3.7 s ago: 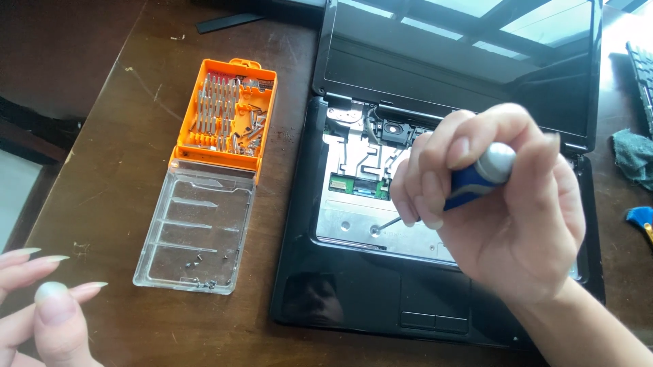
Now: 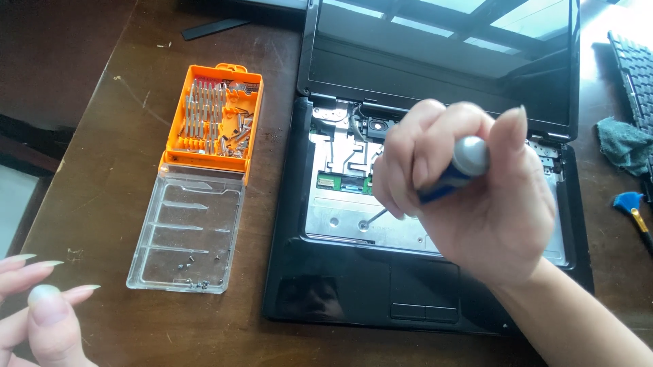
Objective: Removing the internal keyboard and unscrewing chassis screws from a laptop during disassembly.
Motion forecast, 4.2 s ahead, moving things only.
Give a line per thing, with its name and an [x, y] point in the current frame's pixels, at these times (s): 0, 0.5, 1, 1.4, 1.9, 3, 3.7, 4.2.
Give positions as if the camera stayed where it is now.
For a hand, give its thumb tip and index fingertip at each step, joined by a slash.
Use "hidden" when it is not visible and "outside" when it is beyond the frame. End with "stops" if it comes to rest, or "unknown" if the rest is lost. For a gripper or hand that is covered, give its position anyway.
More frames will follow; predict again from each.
blue and grey screwdriver: [441, 180] [468, 186] [489, 195] [537, 183] [524, 187] [231, 225] [372, 97] outside
right hand: [512, 121]/[426, 179] [580, 120]/[459, 190] [586, 120]/[470, 216] [626, 106]/[515, 211] outside/[569, 199] [259, 151]/[215, 203] [452, 95]/[403, 41] outside

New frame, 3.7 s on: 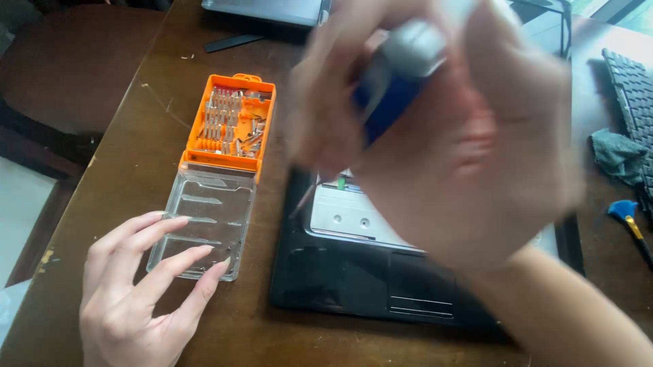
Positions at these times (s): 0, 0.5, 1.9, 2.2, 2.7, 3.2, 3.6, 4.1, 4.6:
blue and grey screwdriver: [383, 90] outside [642, 234] [646, 236] [639, 217] [583, 193] [583, 207] [576, 196] [576, 216]
left hand: [217, 253]/[206, 247] [192, 306]/[188, 238] [378, 276]/[397, 201] [379, 276]/[397, 204] [383, 273]/[398, 204] [389, 268]/[399, 203] [390, 266]/[397, 207] [391, 259]/[398, 205] [391, 258]/[394, 208]
right hand: [443, 87]/[407, 47] [647, 231]/outside [638, 238]/outside [641, 242]/outside [614, 216]/outside [554, 174]/[605, 154] [617, 180]/[623, 155] [576, 155]/[607, 161] [578, 190]/[600, 200]

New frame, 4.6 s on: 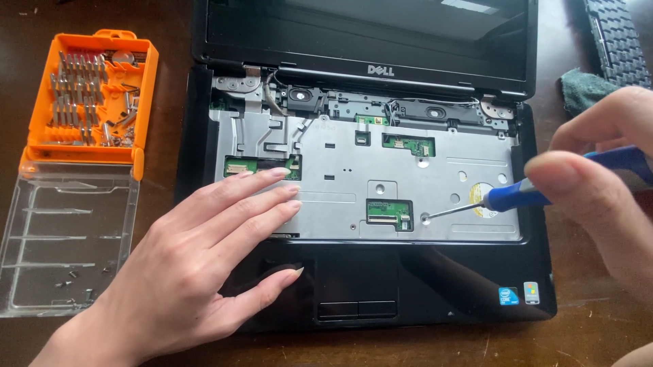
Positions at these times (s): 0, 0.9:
blue and grey screwdriver: [531, 192] [541, 201]
right hand: [533, 160]/[560, 168] [533, 185]/[552, 140]

